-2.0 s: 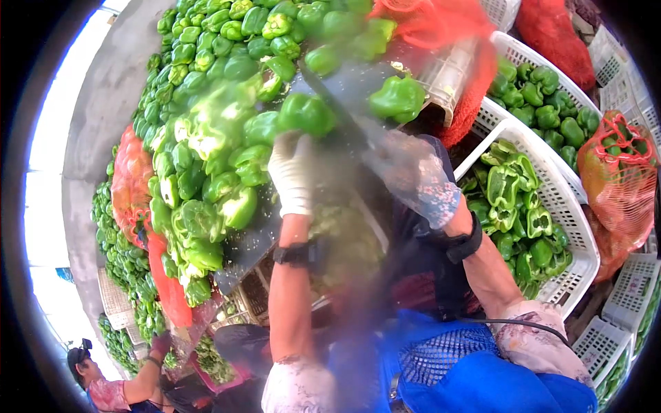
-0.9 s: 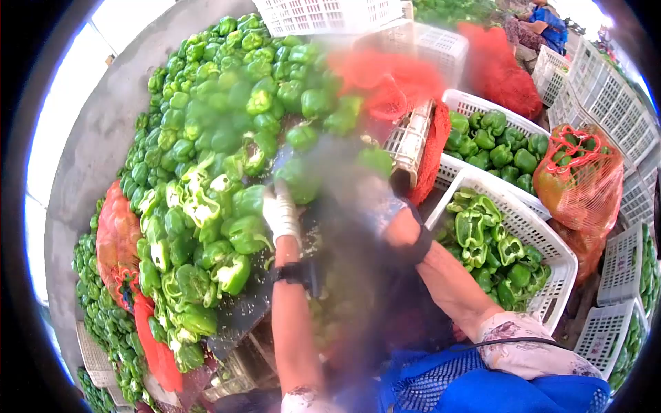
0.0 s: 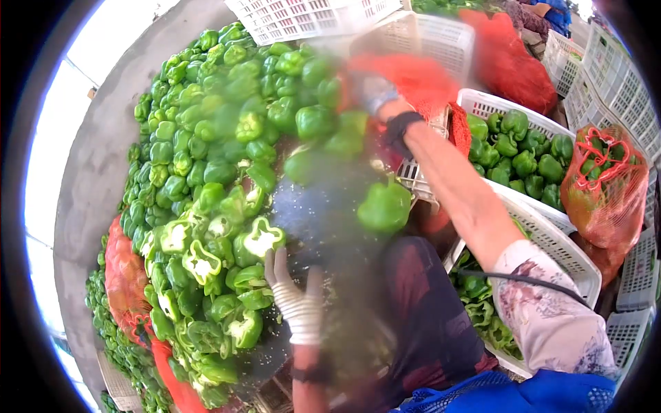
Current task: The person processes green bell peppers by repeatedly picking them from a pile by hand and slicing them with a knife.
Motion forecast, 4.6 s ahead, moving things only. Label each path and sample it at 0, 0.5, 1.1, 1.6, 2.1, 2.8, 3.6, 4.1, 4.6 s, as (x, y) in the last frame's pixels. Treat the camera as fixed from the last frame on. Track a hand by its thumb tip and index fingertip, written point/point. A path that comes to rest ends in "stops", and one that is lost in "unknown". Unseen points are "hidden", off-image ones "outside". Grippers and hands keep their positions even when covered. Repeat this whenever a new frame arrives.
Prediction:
large dark-bladed knife: (341, 88) (342, 79) (279, 155) (332, 213) (308, 284) (317, 242) (317, 208) (286, 220) (253, 220)
green bell pepper: (304, 166) (304, 166) (322, 236) (297, 234) (300, 233) (298, 231) (287, 264) stops
green bell pepper: (315, 122) (315, 122) (315, 122) (315, 122) (315, 122) (315, 122) (273, 191) (276, 205) (188, 193)
left hand: (310, 271)/(281, 249) (311, 250)/(274, 238) (337, 258)/(304, 231) (314, 258)/(273, 244) (295, 264)/(275, 252) (296, 258)/(279, 248) (284, 196)/(260, 171) (262, 210)/(254, 202) (207, 190)/(180, 184)
right hand: (347, 92)/(342, 72) (346, 98)/(346, 93) (298, 175)/(278, 156) (365, 241)/(350, 204) (340, 308)/(328, 282) (359, 277)/(339, 250) (339, 241)/(331, 202) (294, 239)/(287, 215) (286, 240)/(269, 231)

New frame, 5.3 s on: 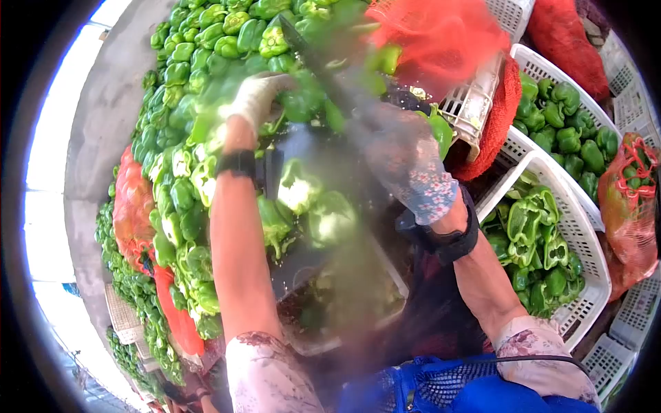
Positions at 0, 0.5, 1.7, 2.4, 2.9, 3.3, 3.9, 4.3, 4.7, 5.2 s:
large dark-bladed knife: (326, 81) (298, 66) (368, 57) (402, 48) (392, 52) (355, 111) (364, 82) (332, 128) (312, 162) (333, 82)
green bell pepper: (303, 98) (306, 102) (283, 129) hidden hidden hidden hidden hidden hidden hidden
green bell pepper: hidden hidden hidden (320, 45) (332, 39) (277, 73) (334, 123) (314, 140) hidden hidden
left hand: (295, 86)/(289, 76) (289, 98)/(283, 94) (289, 105)/(281, 100) (323, 32)/(293, 29) (325, 56)/(307, 33) (266, 73)/(262, 74) (305, 116)/(302, 123) (299, 136)/(290, 135) (326, 171)/(300, 140) (310, 169)/(281, 151)
right hand: (352, 126)/(353, 93) (332, 127)/(326, 105) (379, 96)/(386, 54) (413, 104)/(425, 65) (405, 103)/(413, 62) (389, 148)/(377, 118) (402, 153)/(401, 93) (369, 159)/(359, 130) (317, 179)/(306, 157) (346, 115)/(343, 76)

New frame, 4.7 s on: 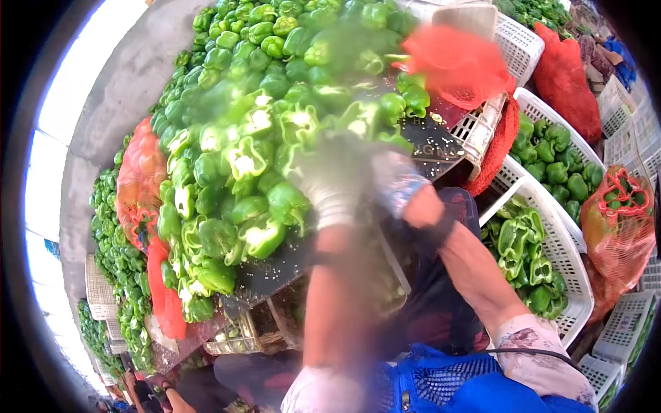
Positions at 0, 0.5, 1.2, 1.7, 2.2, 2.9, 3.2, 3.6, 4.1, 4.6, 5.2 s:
large dark-bladed knife: (356, 150) (388, 92) (355, 108) (321, 118) (305, 93) (367, 36) (350, 34) (405, 24) (409, 26) (437, 31) (437, 33)
left hand: (359, 165)/(341, 136) (347, 160)/(323, 141) (324, 108)/(315, 99) (214, 135)/(202, 131) (330, 222)/(307, 190) (326, 221)/(310, 197) stops
right hand: (359, 163)/(352, 146) (393, 117)/(395, 89) (369, 130)/(365, 112) (328, 125)/(313, 100) (333, 94)/(323, 76) (373, 52)/(367, 38) (352, 44)/(346, 38) (391, 39)/(396, 37) (417, 44)/(411, 36) (445, 58)/(442, 44) (448, 44)/(447, 42)

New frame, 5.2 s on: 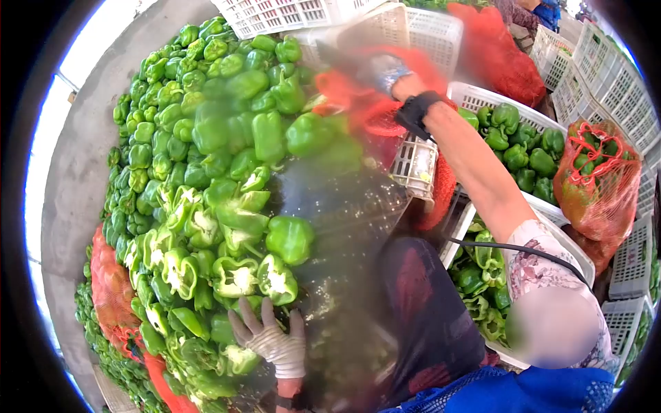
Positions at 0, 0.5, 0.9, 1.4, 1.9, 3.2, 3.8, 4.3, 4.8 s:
large dark-bladed knife: (343, 62) (308, 99) (334, 160) (305, 198) (285, 203) (289, 202) (275, 212) (280, 211) (308, 194)
left hand: (292, 315)/(267, 301) (290, 316)/(266, 303) (289, 317)/(265, 305) (290, 318)/(267, 308) (288, 320)/(265, 310) (253, 204)/(241, 198) (158, 237)/(141, 224) (144, 244)/(133, 239) (226, 123)/(202, 117)
right hand: (359, 71)/(357, 68) (338, 118)/(334, 105) (374, 167)/(365, 157) (345, 225)/(331, 202) (294, 231)/(292, 222) (322, 226)/(313, 196) (314, 239)/(298, 205) (324, 240)/(306, 206) (346, 231)/(331, 194)

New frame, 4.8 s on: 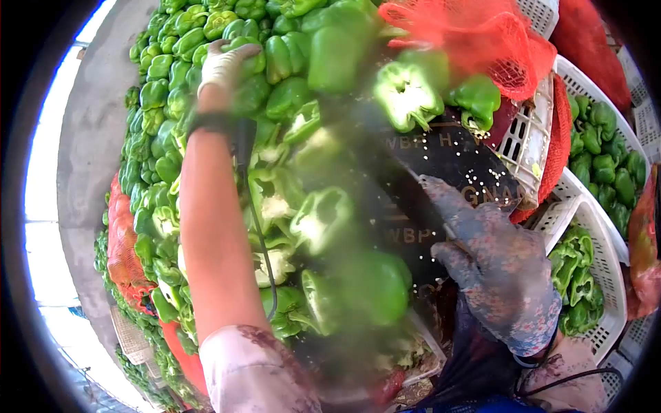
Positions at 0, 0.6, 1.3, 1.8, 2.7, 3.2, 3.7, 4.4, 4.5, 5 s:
large dark-bladed knife: (398, 176) (509, 242) (455, 264) (413, 257) (451, 151) (502, 254) (440, 210) (257, 286) (386, 298) (423, 197)
green bell pepper: (244, 57) (402, 205) (410, 180) (302, 166) hidden hidden hidden hidden hidden hidden
green bell pepper: hidden hidden hidden hidden (279, 92) (403, 182) (399, 188) (153, 164) (124, 178) hidden
left hand: (260, 44)/(228, 38) (380, 180)/(356, 164) (365, 196)/(356, 192) (287, 163)/(232, 155) (290, 74)/(263, 73) (380, 184)/(364, 174) (390, 183)/(362, 172) (155, 168)/(152, 166) (141, 163)/(137, 166) (268, 100)/(249, 70)
right hand: (450, 255)/(440, 187) (516, 293)/(534, 246) (483, 292)/(476, 268) (441, 304)/(426, 275) (477, 213)/(480, 144) (502, 293)/(515, 244) (467, 245)/(464, 228) (390, 344)/(369, 282) (420, 319)/(415, 282) (456, 247)/(457, 191)

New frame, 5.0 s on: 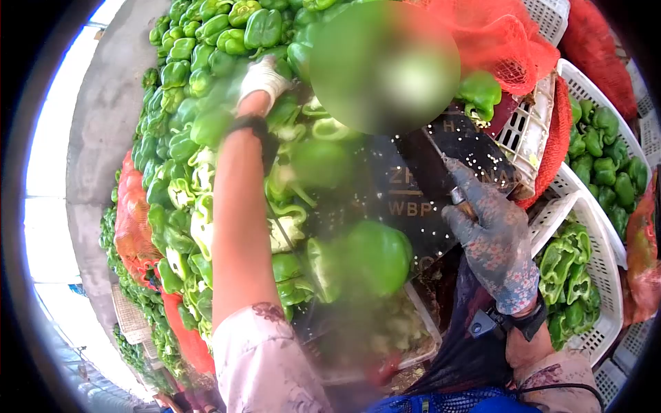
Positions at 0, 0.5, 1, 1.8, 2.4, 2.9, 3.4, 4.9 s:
large dark-bladed knife: (426, 165) (405, 172) (411, 173) (433, 174) (486, 202) (427, 202) (390, 221) (522, 115)
green bell pepper: hidden hidden (250, 84) (231, 65) (407, 165) (384, 167) hidden hidden
left hand: (289, 84)/(272, 56) (248, 91)/(244, 63) (255, 94)/(239, 60) (257, 68)/(226, 51) (369, 146)/(350, 161) (344, 144)/(351, 158) (209, 137)/(268, 120) (424, 101)/(419, 68)
right hand: (454, 212)/(454, 161) (449, 240)/(442, 185) (447, 238)/(442, 182) (456, 219)/(458, 172) (495, 247)/(501, 205) (451, 239)/(444, 228) (428, 257)/(415, 236) (523, 188)/(536, 137)

